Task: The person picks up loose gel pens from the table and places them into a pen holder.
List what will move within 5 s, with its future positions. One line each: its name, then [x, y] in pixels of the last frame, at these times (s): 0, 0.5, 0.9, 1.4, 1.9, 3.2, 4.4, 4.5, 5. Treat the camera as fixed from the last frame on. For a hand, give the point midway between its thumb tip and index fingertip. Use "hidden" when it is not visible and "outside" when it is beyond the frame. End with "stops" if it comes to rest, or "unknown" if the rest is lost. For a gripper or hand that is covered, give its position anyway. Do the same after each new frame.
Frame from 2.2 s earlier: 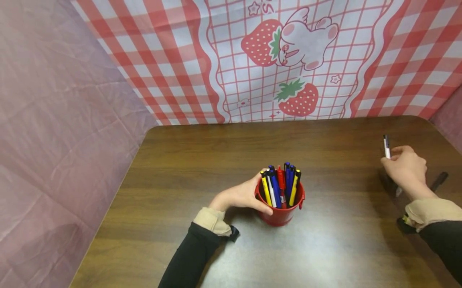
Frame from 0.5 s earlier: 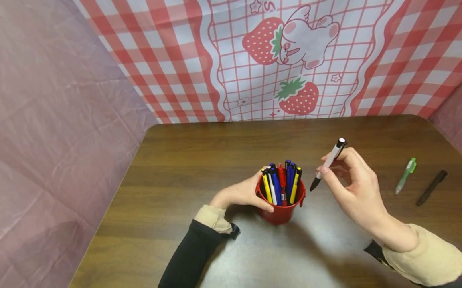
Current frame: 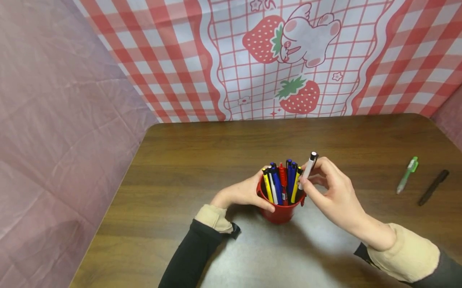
white pen with black ends: [305, 176] [299, 191] [298, 191] [296, 189] stops
right hand: [306, 177] [303, 178] [303, 178] [304, 175] [304, 172] [395, 159] [412, 167] [413, 167] [408, 166]

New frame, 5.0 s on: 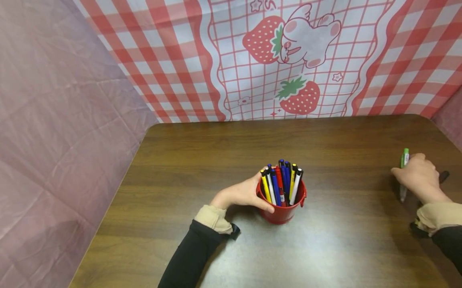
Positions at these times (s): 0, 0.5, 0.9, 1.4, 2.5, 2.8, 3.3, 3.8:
green pen: [404, 171] [397, 163] [379, 155] [362, 150] [308, 171] [303, 178] [296, 186] [296, 184]
right hand: [409, 167] [402, 153] [386, 146] [369, 141] [319, 157] [310, 165] [303, 177] [303, 174]

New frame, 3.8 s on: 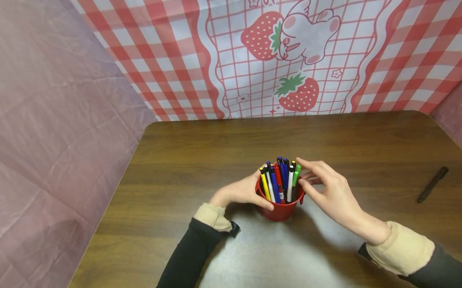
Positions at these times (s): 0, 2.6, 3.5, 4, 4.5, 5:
black pen: [432, 185] [418, 171] [356, 158] [323, 162] [297, 178] [290, 185]
right hand: [302, 171] [430, 151] [371, 141] [339, 147] [309, 164] [299, 174]

